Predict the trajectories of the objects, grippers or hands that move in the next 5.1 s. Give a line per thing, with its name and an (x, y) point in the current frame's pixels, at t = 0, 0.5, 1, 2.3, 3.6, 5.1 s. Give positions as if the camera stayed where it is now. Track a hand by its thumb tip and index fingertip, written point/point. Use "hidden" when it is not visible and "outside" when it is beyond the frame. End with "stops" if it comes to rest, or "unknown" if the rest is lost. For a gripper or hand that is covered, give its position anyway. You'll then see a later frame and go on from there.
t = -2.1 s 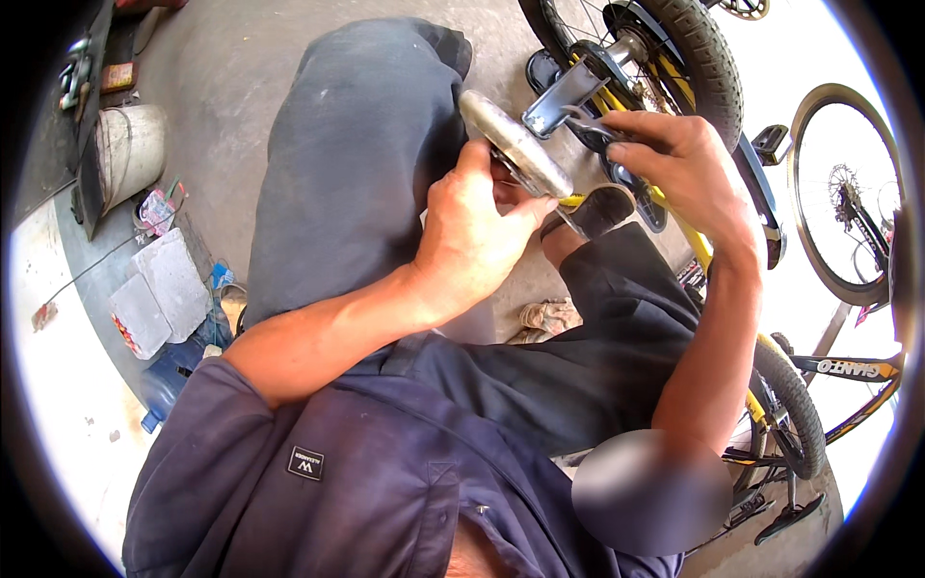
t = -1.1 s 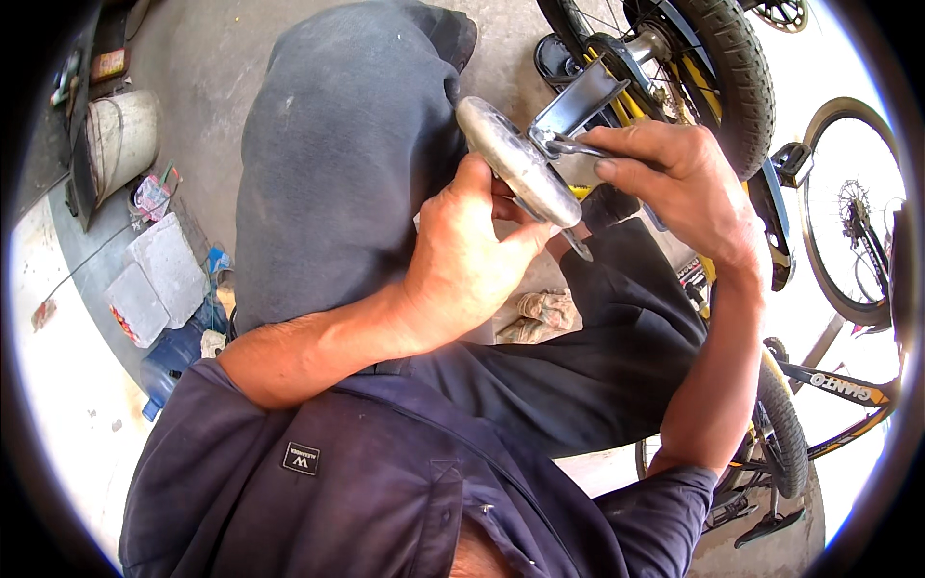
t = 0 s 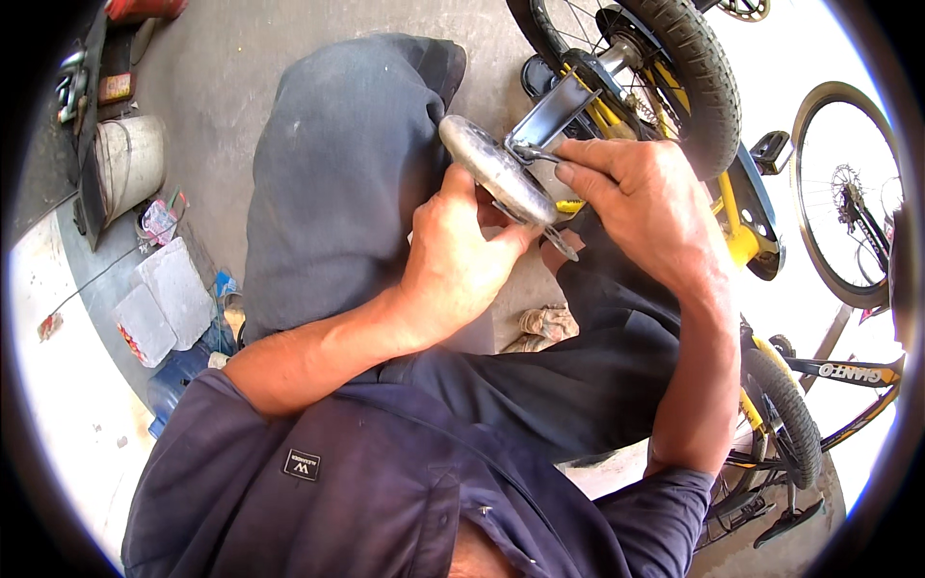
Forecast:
yellow children's bicycle with training wheels: (734, 231) (730, 227) (723, 233) (723, 233) (723, 248) (728, 263)
flat silver multi-hole wrench: (546, 231) (542, 223) (512, 205) (484, 281) (515, 276) (602, 267)
dark open-end wrench: (546, 155) (543, 155) (609, 115) (488, 318) (521, 302) (627, 280)
left hand: (525, 225)/(479, 126) (528, 219)/(482, 125) (526, 212)/(508, 177) (485, 283)/(489, 265) (485, 136)/(529, 106) (464, 232)/(455, 209)
right hand: (580, 169)/(571, 157) (578, 169)/(569, 160) (612, 128)/(623, 111) (452, 299)/(474, 294) (499, 284)/(500, 284) (600, 265)/(597, 255)

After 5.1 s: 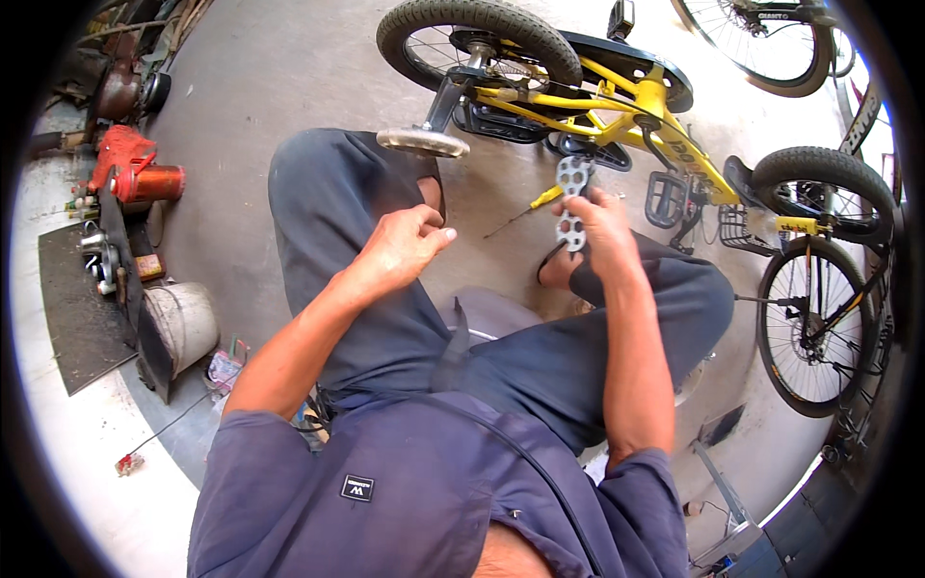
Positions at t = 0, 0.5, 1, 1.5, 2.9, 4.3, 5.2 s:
flat silver multi-hole wrench: (572, 202) (545, 234) (509, 237) (489, 216) (514, 142) (505, 140) (506, 134)
dark open-end wrench: (590, 192) (568, 202) (547, 211) (528, 219) (526, 257) stops
left hand: (446, 230)/(436, 223) (436, 177)/(437, 170) (484, 204)/(486, 213) (462, 192)/(468, 198) (416, 19)/(417, 16) outside outside
right hand: (567, 201)/(564, 198) (530, 223)/(529, 225) (488, 230)/(485, 233) (513, 223)/(520, 238) (534, 156)/(524, 154) (532, 143)/(525, 136) (526, 125)/(518, 113)

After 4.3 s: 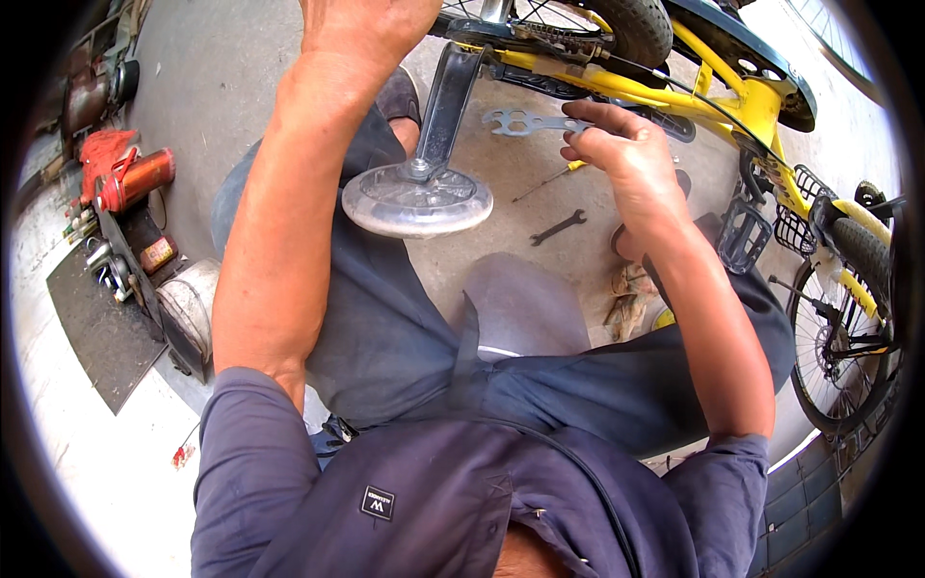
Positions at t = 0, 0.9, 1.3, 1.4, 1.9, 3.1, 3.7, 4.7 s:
flat silver multi-hole wrench: (538, 124) (539, 114) (521, 108) (528, 100) (527, 91) (522, 84) (525, 80) (514, 77)
left hand: outside outside outside outside outside outside outside (441, 19)/(465, 61)
right hand: (579, 138)/(566, 113) (569, 107)/(557, 81) (546, 111)/(546, 94) (546, 103)/(547, 86) (533, 99)/(537, 92) (531, 89)/(530, 94) (538, 82)/(549, 89) (534, 80)/(546, 74)

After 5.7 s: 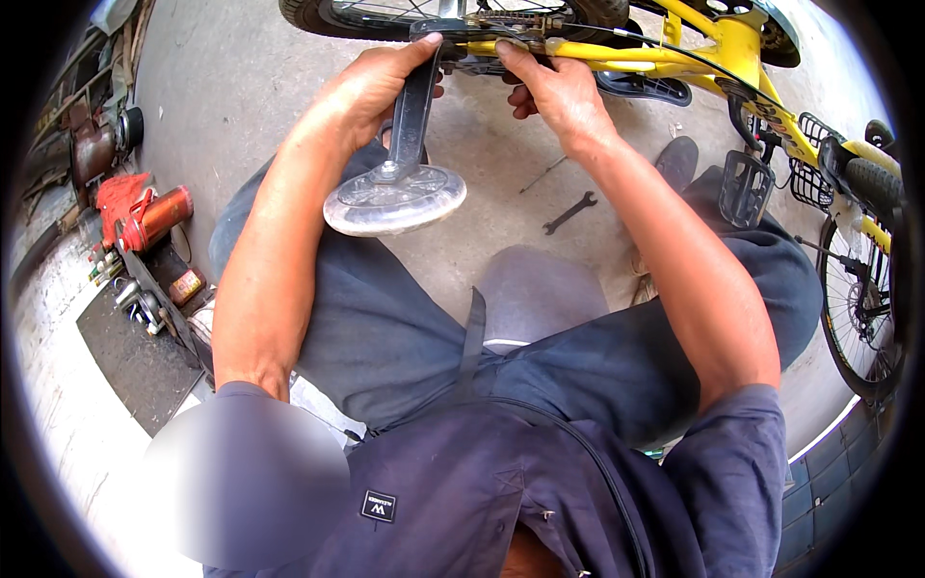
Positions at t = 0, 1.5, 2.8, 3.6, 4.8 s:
left hand: (437, 40)/(439, 69) (439, 45)/(437, 75) (452, 88)/(430, 96) (457, 83)/(435, 82) (448, 91)/(429, 95)
right hand: (498, 49)/(505, 61) (487, 56)/(493, 74) (487, 57)/(494, 77) (485, 55)/(491, 72) (483, 66)/(495, 76)

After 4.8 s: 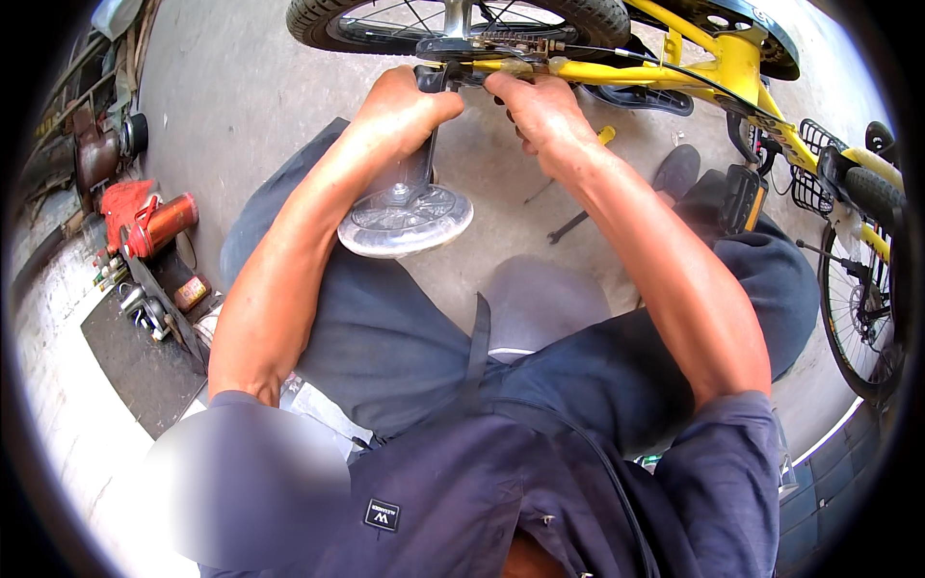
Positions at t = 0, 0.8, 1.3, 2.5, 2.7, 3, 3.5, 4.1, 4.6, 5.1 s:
left hand: (454, 107)/(435, 110) (455, 106)/(442, 111) (456, 111)/(445, 113) (427, 81)/(429, 96) (426, 80)/(429, 89) (426, 82)/(428, 90) (426, 86)/(426, 94) (430, 70)/(437, 113) (464, 118)/(437, 129) (458, 119)/(437, 130)
right hand: (488, 80)/(500, 89) (491, 81)/(499, 94) (493, 79)/(494, 93) (486, 74)/(495, 93) (485, 73)/(495, 91) (486, 66)/(497, 82) stops

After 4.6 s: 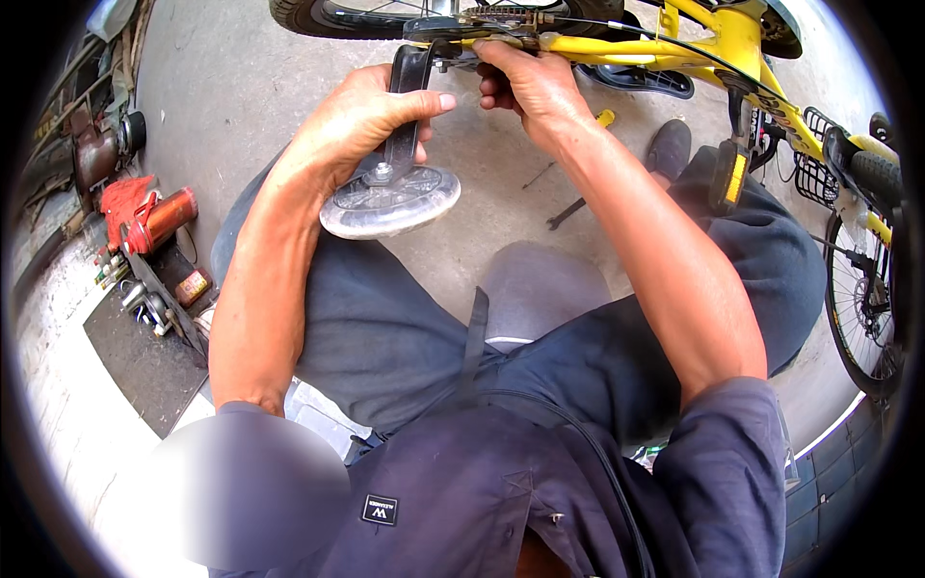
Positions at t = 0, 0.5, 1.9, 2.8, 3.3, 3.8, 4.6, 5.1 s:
flat silver multi-hole wrench: (468, 62) (468, 62) (474, 65) (480, 64) (480, 63) (489, 63) (489, 66) (481, 62)
right hand: (478, 49)/(479, 55) (480, 50)/(480, 60) (484, 52)/(492, 64) (498, 78)/(515, 77) (521, 88)/(517, 86) (502, 78)/(511, 64) (482, 81)/(499, 68) (491, 64)/(496, 74)

